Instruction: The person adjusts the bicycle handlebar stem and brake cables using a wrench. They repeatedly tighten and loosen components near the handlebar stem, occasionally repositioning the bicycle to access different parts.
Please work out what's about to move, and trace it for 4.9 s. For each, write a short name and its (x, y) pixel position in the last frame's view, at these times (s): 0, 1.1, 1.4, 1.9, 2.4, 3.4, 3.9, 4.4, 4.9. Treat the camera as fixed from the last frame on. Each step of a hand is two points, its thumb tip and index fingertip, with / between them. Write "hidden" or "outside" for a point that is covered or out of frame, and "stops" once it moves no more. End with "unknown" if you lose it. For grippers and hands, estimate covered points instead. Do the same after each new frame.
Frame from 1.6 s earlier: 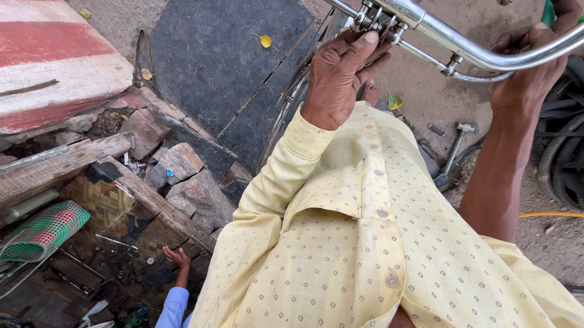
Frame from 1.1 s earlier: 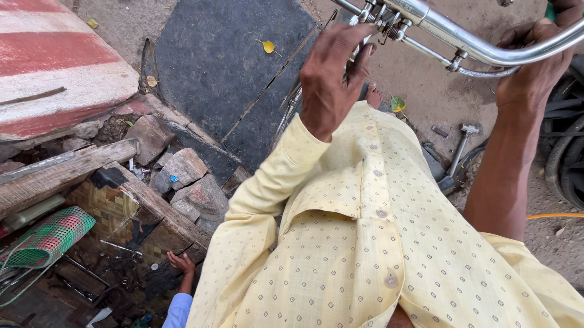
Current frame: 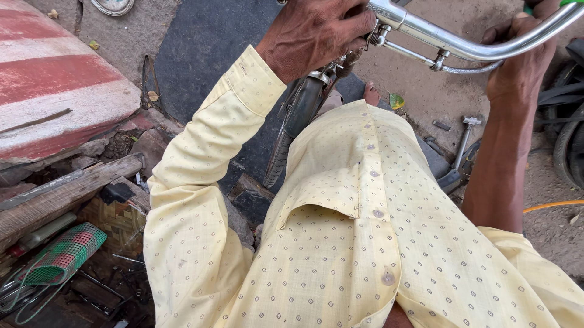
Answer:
bicycle with green grips: (370, 32) (371, 15) (372, 14) (371, 12) outside outside outside outside outside
left hand: (358, 35)/(361, 23) (348, 21)/(359, 10) (355, 19)/(359, 18) (354, 23)/(360, 15) (356, 35)/(366, 17) (354, 29)/(369, 10) (350, 30)/(360, 14) (348, 27)/(355, 11) (342, 35)/(354, 17)
right hand: (526, 20)/outside (512, 30)/(513, 9) (513, 39)/(514, 16) (511, 44)/(510, 17) (530, 25)/(532, 1) (527, 38)/(530, 14) (526, 29)/(534, 11) (516, 33)/(522, 5) (514, 36)/(513, 7)

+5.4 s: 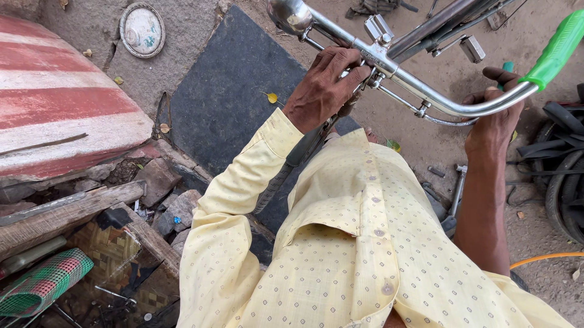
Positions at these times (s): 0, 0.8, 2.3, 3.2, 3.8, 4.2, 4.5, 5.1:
bicycle with green grips: (388, 56) (381, 54) (377, 58) (382, 57) (385, 52) (385, 50) (385, 47) (374, 7)
left hand: (354, 85)/(364, 69) (350, 82)/(363, 66) (349, 82)/(360, 70) (352, 79)/(364, 70) (357, 78)/(365, 71) (353, 77)/(365, 61) (355, 74)/(364, 69) (300, 33)/(292, 16)
right hand: (491, 92)/(489, 72) (483, 95)/(484, 74) (478, 98)/(479, 76) (482, 100)/(480, 80) (486, 100)/(488, 76) (483, 98)/(484, 75) (486, 93)/(485, 73) outside

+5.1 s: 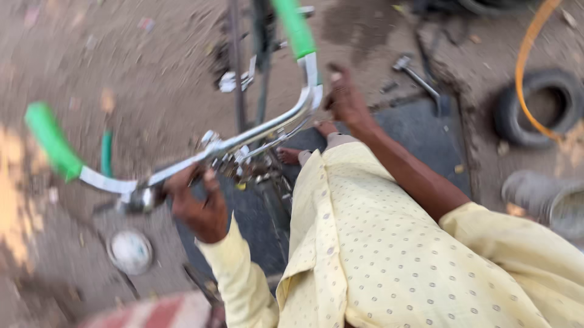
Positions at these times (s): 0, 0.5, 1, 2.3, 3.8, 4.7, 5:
bicycle with green grips: (251, 128) (328, 68) (328, 68) (328, 68) hidden (255, 106) (231, 113)
dark metal pliers: hidden hidden hidden hidden hidden (237, 264) (231, 241)
left hand: (203, 167)/(194, 160) (195, 162)/(180, 161) (325, 148)/(309, 144) (452, 98)/(460, 89) (373, 187)/(371, 173) (241, 258)/(233, 253) (234, 238)/(229, 230)
right hand: (336, 78)/(332, 69) (420, 84)/(415, 77) (428, 152)/(432, 147) (411, 179)/(408, 179) (443, 106)/(435, 100) (286, 188)/(282, 183) (288, 173)/(286, 171)

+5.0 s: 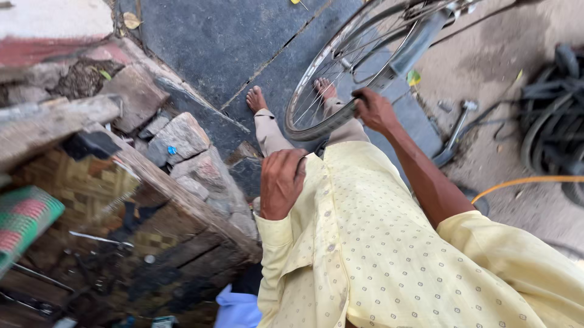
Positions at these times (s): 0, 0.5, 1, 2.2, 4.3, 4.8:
bicycle with green grips: (411, 32) (459, 17) outside (412, 86) stops
dark metal pliers: (300, 165) (289, 142) hidden hidden hidden hidden
left hand: (304, 163)/(303, 153) (293, 144)/(296, 133) (323, 137)/(326, 124) (385, 8)/outside outside outside
right hand: (359, 102)/(356, 96) (387, 108)/(393, 101) (377, 141)/(381, 131) (365, 90)/(363, 97) unknown

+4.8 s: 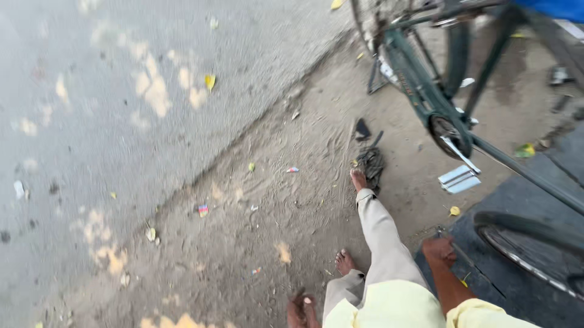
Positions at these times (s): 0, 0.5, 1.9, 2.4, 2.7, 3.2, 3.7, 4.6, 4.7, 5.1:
bicycle with green grips: (493, 118) (493, 118) (493, 118) (493, 118) outside outside outside outside outside outside
left hand: (307, 291)/(302, 283) (316, 312)/(317, 301) outside outside outside outside outside outside outside outside
right hand: (415, 193)/(435, 191) (447, 315)/(464, 320) outside outside outside (552, 311)/(542, 307) outside outside/(582, 269) outside outside

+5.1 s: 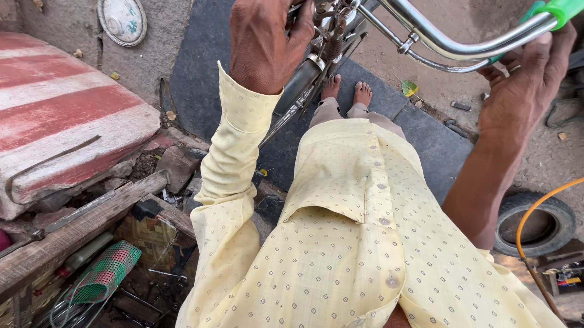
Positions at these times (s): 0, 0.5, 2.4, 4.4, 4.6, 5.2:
bicycle with green grips: (347, 23) (332, 20) (404, 39) (317, 71) (306, 84) (383, 37)
left hand: (313, 1)/outside (314, 17)/(310, 7) (324, 28)/(323, 8) unknown
right hand: (538, 49)/(547, 24) (516, 33)/(518, 17) (519, 27)/(515, 14) (515, 33)/(492, 43) (507, 34)/(487, 39) (503, 26)/(502, 19)

